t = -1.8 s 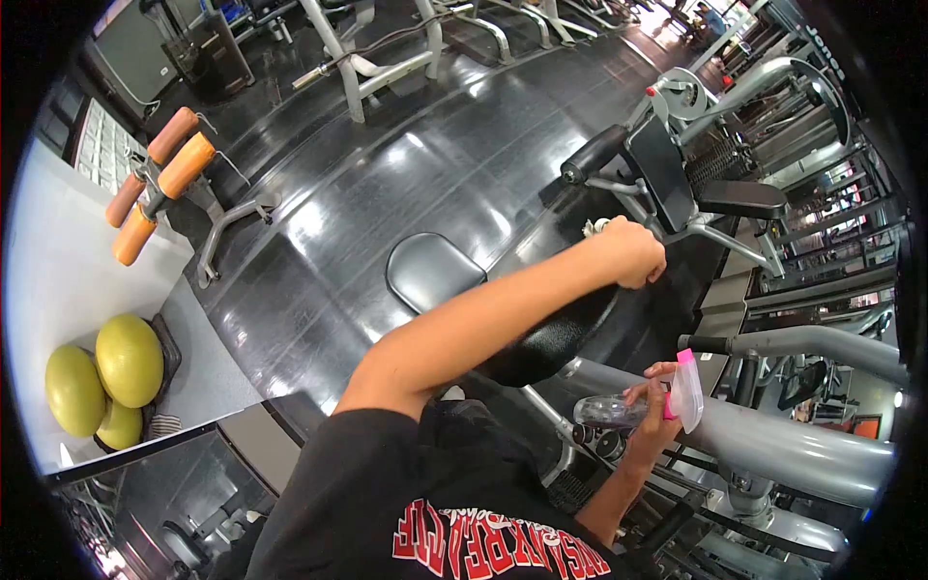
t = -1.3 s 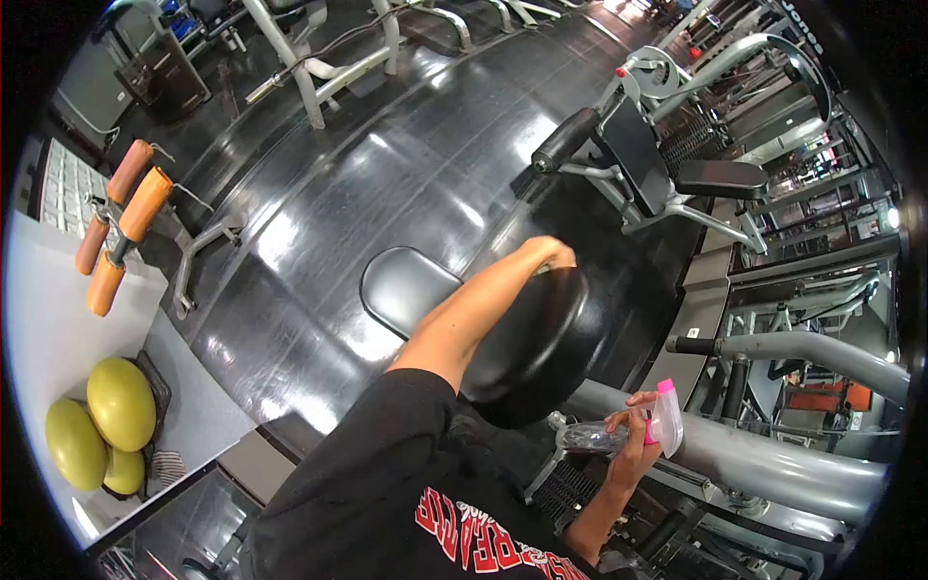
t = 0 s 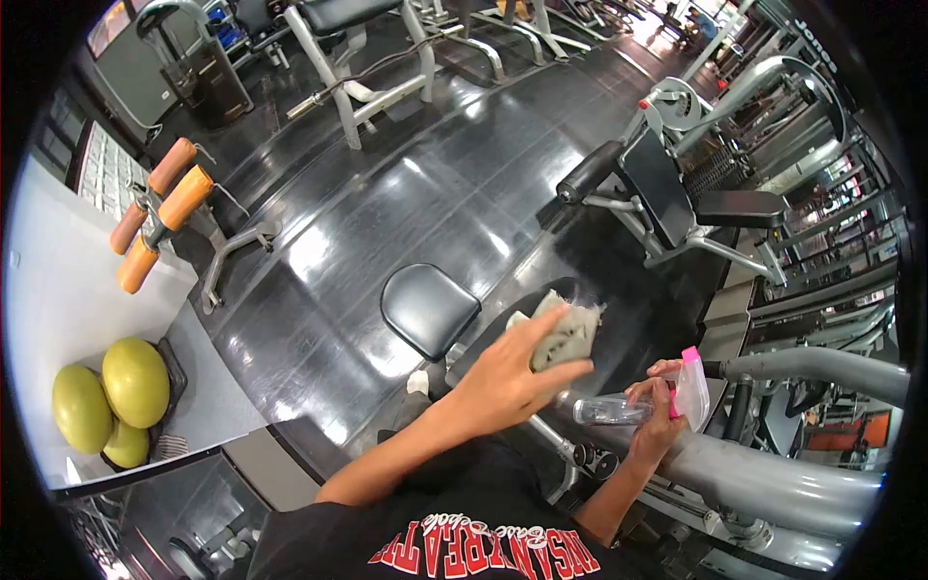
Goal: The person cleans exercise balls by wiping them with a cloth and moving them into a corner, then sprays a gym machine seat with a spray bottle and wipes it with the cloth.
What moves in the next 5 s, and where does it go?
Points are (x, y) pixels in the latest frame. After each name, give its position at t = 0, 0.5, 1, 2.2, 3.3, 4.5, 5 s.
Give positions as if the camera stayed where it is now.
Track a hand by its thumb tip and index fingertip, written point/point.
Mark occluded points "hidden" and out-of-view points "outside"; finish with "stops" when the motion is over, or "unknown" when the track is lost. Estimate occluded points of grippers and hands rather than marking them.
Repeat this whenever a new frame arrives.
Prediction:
grey-beige cleaning cloth: (561, 333) (485, 317) (497, 313) (543, 279) (555, 293) (529, 317) (507, 354)
clear spray bottle with pink nozzle: (645, 405) (579, 426) (556, 424) (573, 402) stops
left hand: (559, 389)/(583, 369) (479, 314)/(484, 299) (496, 326)/(505, 307) (539, 283)/(549, 275) (554, 309)/(564, 299) (532, 335)/(533, 304) (511, 381)/(516, 345)
right hand: (658, 379)/(666, 361) (560, 415)/(573, 385) (533, 396)/(544, 389) (560, 371)/(564, 362) (587, 366)/(585, 348) (587, 369)/(586, 354) (589, 371)/(588, 356)

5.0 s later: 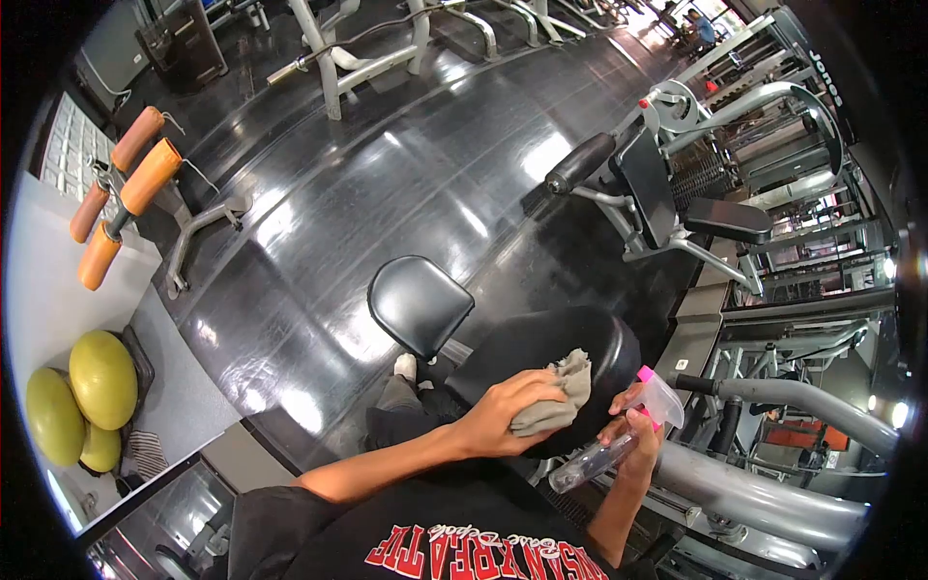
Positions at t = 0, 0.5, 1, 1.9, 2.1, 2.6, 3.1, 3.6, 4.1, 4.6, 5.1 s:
grey-beige cleaning cloth: (557, 396) (578, 295) (540, 307) (538, 379) (584, 372) (491, 383) (527, 399) (579, 347) (556, 309) (610, 312) (642, 334)
left hand: (558, 421)/(570, 390) (585, 303)/(584, 286) (547, 314)/(544, 304) (543, 408)/(550, 378) (576, 401)/(590, 370) (498, 401)/(502, 379) (514, 431)/(530, 407) (581, 360)/(586, 341) (566, 320)/(569, 306) (619, 325)/(621, 311) (642, 347)/(655, 336)

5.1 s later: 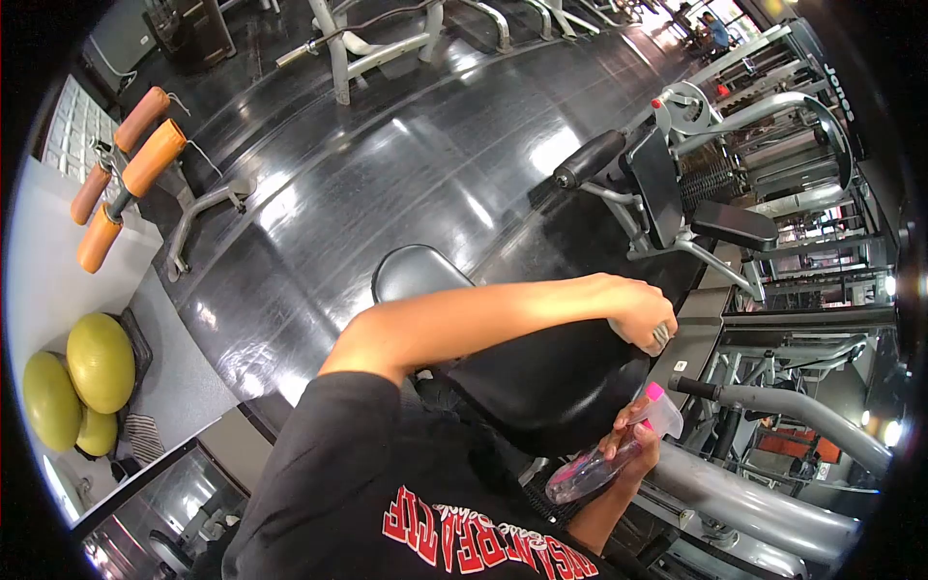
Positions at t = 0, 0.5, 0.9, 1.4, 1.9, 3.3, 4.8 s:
grey-beige cleaning cloth: (652, 336) (580, 304) (592, 300) (552, 308) (572, 324) (523, 362) (530, 340)
clear spray bottle with pink nozzle: (612, 454) (610, 457) (612, 455) (611, 453) (608, 452) (608, 472) (636, 450)
left hand: (652, 350)/(664, 339) (591, 319)/(595, 319) (615, 304)/(614, 305) (565, 312)/(564, 303) (578, 337)/(579, 318) (526, 360)/(531, 345) (536, 331)/(538, 320)
right hand: (642, 429)/(632, 406) (638, 432)/(632, 412) (638, 429)/(630, 410) (636, 428)/(629, 406) (632, 429)/(626, 405) (592, 450)/(593, 433) (619, 418)/(621, 408)

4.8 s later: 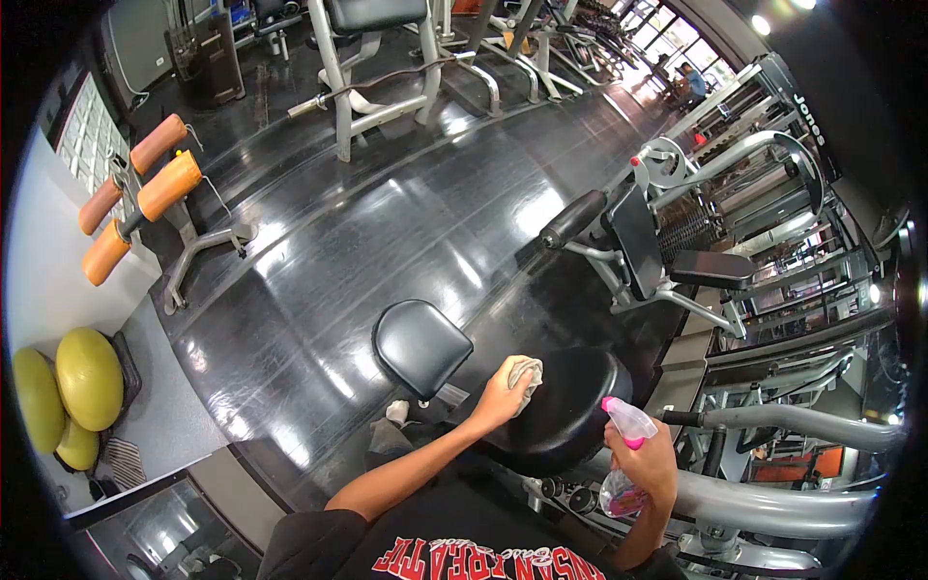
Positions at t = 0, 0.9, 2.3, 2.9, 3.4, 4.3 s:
grey-beige cleaning cloth: (525, 378) (499, 392) (525, 380) (540, 382) (537, 392) (557, 410)
clear spray bottle with pink nozzle: (626, 461) (609, 464) stops
left hand: (531, 370)/(532, 362) (514, 396)/(517, 386) (542, 399)/(543, 388) (549, 392)/(549, 379) (554, 403)/(550, 385) (562, 425)/(562, 407)

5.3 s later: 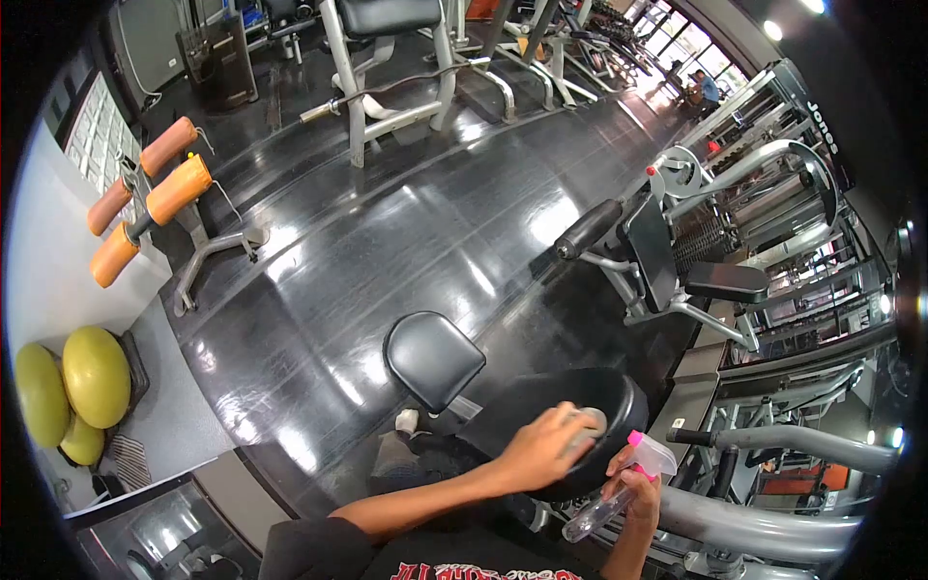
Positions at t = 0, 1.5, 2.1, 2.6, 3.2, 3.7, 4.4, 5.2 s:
grey-beige cleaning cloth: (584, 431) (551, 368) (638, 380) (545, 374) (632, 379) (514, 376) (527, 376) (494, 395)
clear spray bottle with pink nozzle: (616, 493) (618, 497) (619, 499) (617, 502) (620, 508) (622, 513) (648, 507) (623, 504)
left hand: (581, 442)/(584, 420) (559, 371)/(557, 369) (647, 386)/(645, 382) (562, 379)/(559, 376) (641, 403)/(637, 403) (528, 376)/(525, 376) (532, 372)/(531, 375) (503, 395)/(499, 398)
right hand: (624, 475)/(619, 457) (632, 477)/(621, 468) (631, 479)/(623, 467) (634, 480)/(625, 464) (640, 495)/(634, 481) (661, 518)/(654, 505) (645, 505)/(638, 497) (642, 496)/(638, 481)

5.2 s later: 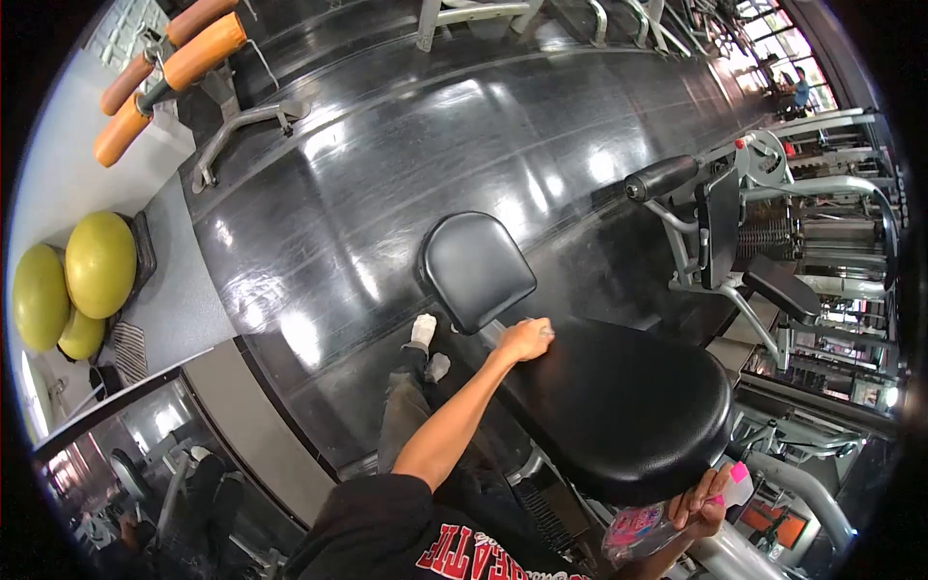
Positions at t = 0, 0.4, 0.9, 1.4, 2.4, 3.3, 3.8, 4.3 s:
grey-beige cleaning cloth: (545, 332) (507, 341) (491, 380) (490, 389) (515, 348) (602, 325) (510, 341) (631, 325)
clear spray bottle with pink nozzle: (671, 518) (674, 512) (671, 510) (670, 507) (675, 508) (676, 516) (688, 507) (689, 503)
left hand: (556, 335)/(548, 337) (525, 346)/(520, 343) (499, 381)/(494, 379) (490, 381)/(490, 382) (528, 350)/(522, 346) (610, 329)/(603, 326) (525, 341)/(519, 339) (639, 328)/(634, 323)
right hand: (694, 515)/(694, 495) (709, 498)/(717, 477) (706, 499)/(714, 479) (701, 498)/(707, 475) (702, 498)/(702, 477) (723, 495)/(716, 475) (718, 463)/(702, 445) (711, 458)/(699, 441)

